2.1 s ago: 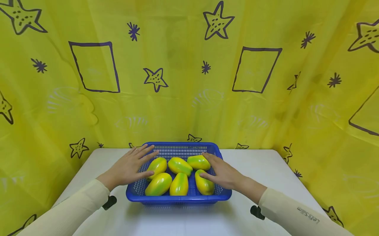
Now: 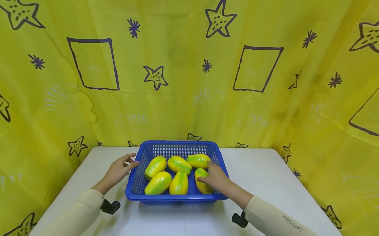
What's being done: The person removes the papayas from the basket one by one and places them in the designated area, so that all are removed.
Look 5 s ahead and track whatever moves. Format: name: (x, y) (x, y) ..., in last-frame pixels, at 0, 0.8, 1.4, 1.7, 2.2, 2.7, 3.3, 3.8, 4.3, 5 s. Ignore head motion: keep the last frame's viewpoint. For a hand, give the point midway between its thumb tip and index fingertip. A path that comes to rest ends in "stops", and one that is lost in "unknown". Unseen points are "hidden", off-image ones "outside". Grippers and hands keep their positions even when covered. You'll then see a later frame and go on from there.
right hand: (205, 170) (204, 174) (201, 180) (201, 180) (201, 181) (202, 182) (203, 179) (202, 178) (203, 176) (206, 172)

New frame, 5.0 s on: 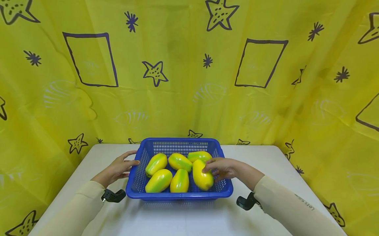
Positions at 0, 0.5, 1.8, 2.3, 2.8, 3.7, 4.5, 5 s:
yellow-green papaya: (203, 175) (205, 168) (219, 153) (224, 150) (230, 149) (234, 153) (235, 159) (236, 161)
right hand: (207, 170) (209, 162) (222, 149) (230, 146) (236, 146) (241, 149) (242, 155) (243, 158)

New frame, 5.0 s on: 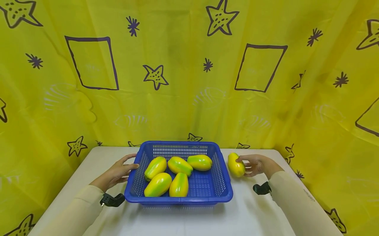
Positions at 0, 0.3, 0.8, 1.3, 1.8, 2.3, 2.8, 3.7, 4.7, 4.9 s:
right hand: (243, 162) (242, 163) (243, 166) (242, 167) (242, 166) (243, 154) (223, 145) (201, 154) (200, 161) (200, 161)

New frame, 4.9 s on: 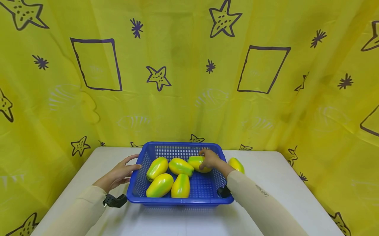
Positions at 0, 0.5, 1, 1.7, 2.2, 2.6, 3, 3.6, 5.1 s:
yellow-green papaya: (200, 164) (200, 164) (199, 164) (201, 162) (201, 161) (201, 158) (203, 153) (207, 151) (232, 149)
right hand: (202, 162) (202, 163) (201, 163) (202, 160) (204, 159) (206, 155) (209, 152) (213, 150) (238, 150)

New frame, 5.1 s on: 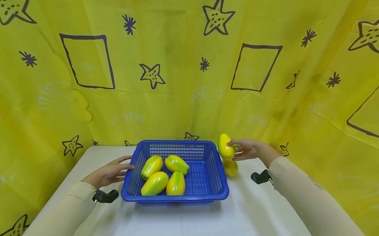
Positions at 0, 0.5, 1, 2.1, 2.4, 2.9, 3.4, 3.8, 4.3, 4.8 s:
yellow-green papaya: (226, 147) (236, 149) (245, 154) (247, 165) stops
right hand: (232, 147) (242, 149) (253, 154) (255, 164) (254, 164) (253, 164) (253, 163) (256, 158) (250, 147) (221, 141)

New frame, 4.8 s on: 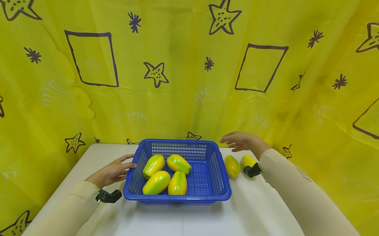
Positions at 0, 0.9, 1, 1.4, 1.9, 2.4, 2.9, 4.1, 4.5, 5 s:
yellow-green papaya: (179, 164) (179, 164) (179, 164) (179, 164) (179, 165) (178, 165) (178, 164) (180, 164) (185, 164) (189, 162)
right hand: (224, 141) (186, 151) (185, 153) (180, 158) (180, 161) (179, 163) (178, 162) (180, 162) (185, 162) (190, 158)

